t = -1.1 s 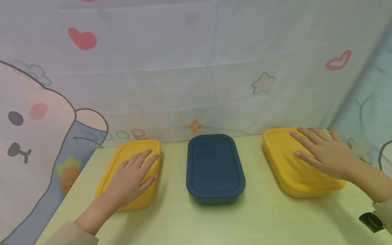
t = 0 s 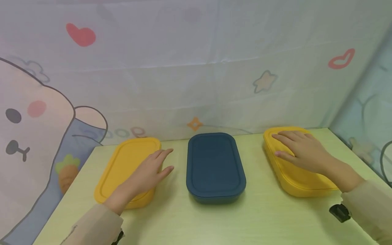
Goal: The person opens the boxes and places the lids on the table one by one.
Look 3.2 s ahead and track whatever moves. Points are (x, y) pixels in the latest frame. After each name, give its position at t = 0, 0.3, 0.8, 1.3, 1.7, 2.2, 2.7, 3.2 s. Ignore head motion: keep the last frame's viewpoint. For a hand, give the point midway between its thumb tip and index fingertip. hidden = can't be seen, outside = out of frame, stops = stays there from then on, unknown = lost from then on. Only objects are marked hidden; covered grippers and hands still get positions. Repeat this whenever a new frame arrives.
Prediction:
left hand: (174, 156) (177, 156) (179, 158) (181, 157) (182, 155) (184, 155) (187, 155) (189, 155)
right hand: (267, 144) (261, 146) (249, 146) (241, 146) (237, 146) (235, 148) stops

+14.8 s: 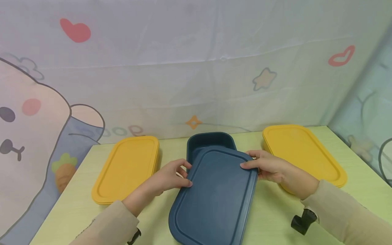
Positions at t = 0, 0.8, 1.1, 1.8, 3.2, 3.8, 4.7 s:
dark blue plastic lid: (215, 194) (217, 190) (218, 185) (218, 180) (216, 194) (218, 200) (220, 221)
left hand: (191, 173) (187, 175) (182, 178) (179, 172) (175, 173) (176, 176) (181, 187)
right hand: (235, 161) (240, 157) (245, 154) (247, 156) (250, 178) (253, 188) (260, 223)

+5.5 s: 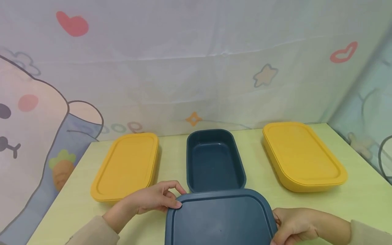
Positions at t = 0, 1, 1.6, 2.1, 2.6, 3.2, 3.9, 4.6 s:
left hand: (183, 196) (186, 201) (188, 203) (189, 205) (189, 205) (189, 206) (184, 198) (180, 177)

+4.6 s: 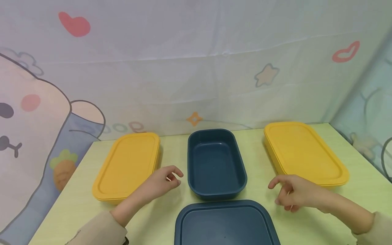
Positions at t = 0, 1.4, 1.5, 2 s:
left hand: (181, 176) (211, 163) (214, 163) (227, 159)
right hand: (266, 191) (283, 162) (284, 160) (291, 154)

